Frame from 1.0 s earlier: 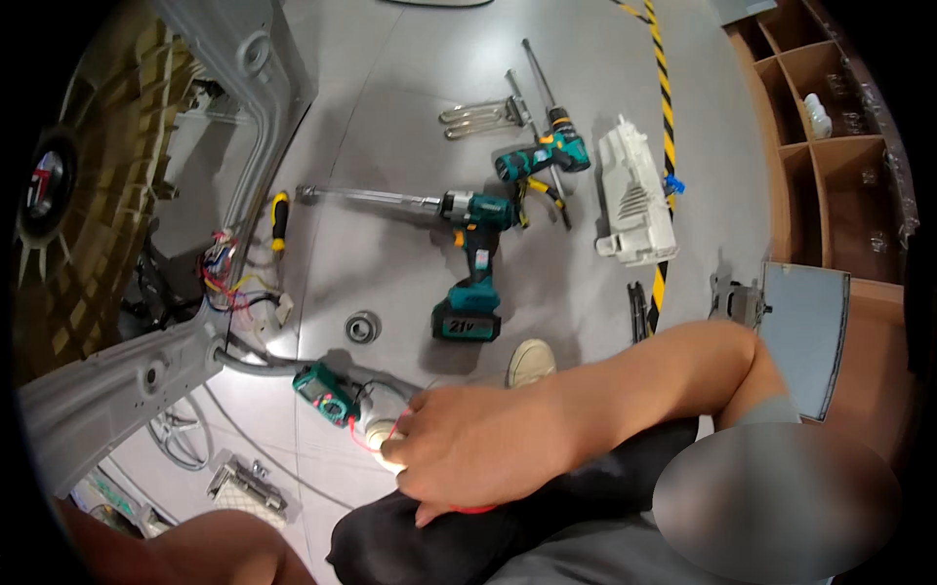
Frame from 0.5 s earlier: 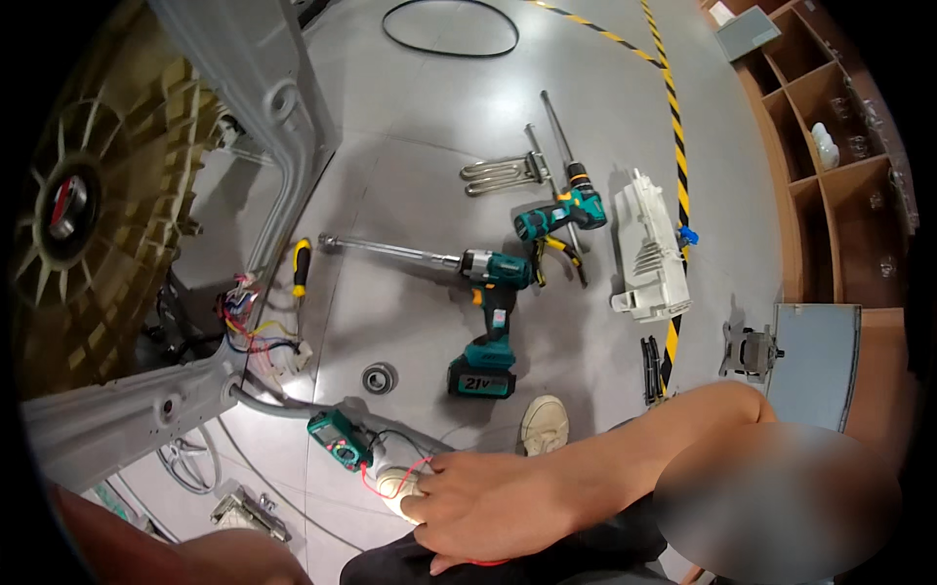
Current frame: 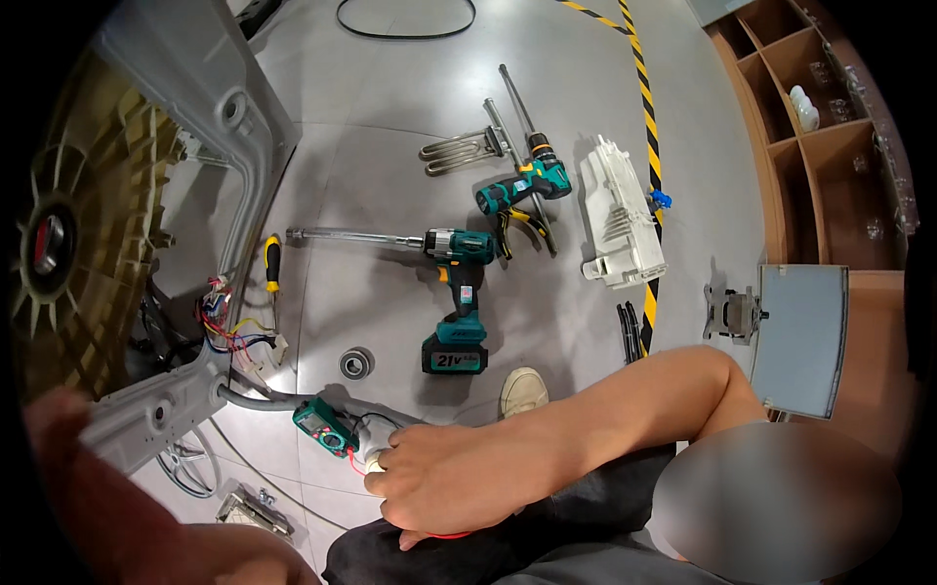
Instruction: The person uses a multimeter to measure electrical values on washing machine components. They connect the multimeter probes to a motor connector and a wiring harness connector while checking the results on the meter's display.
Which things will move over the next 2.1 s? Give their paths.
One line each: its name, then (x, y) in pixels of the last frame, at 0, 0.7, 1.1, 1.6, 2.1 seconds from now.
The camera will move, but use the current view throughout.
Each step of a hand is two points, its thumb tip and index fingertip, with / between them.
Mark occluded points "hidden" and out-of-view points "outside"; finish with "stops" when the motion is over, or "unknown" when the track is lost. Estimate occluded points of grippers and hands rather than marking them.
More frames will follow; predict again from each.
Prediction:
red and black multimeter probes with leads: (372, 462) (344, 346) (351, 358) (367, 355) (356, 366)
metal looped heating element: (463, 151) (463, 151) (463, 151) (455, 157) (453, 116)
right hand: (417, 537)/(432, 500) (380, 401)/(358, 380) (442, 207)/(419, 188) (470, 157)/(461, 135) (459, 146)/(425, 110)

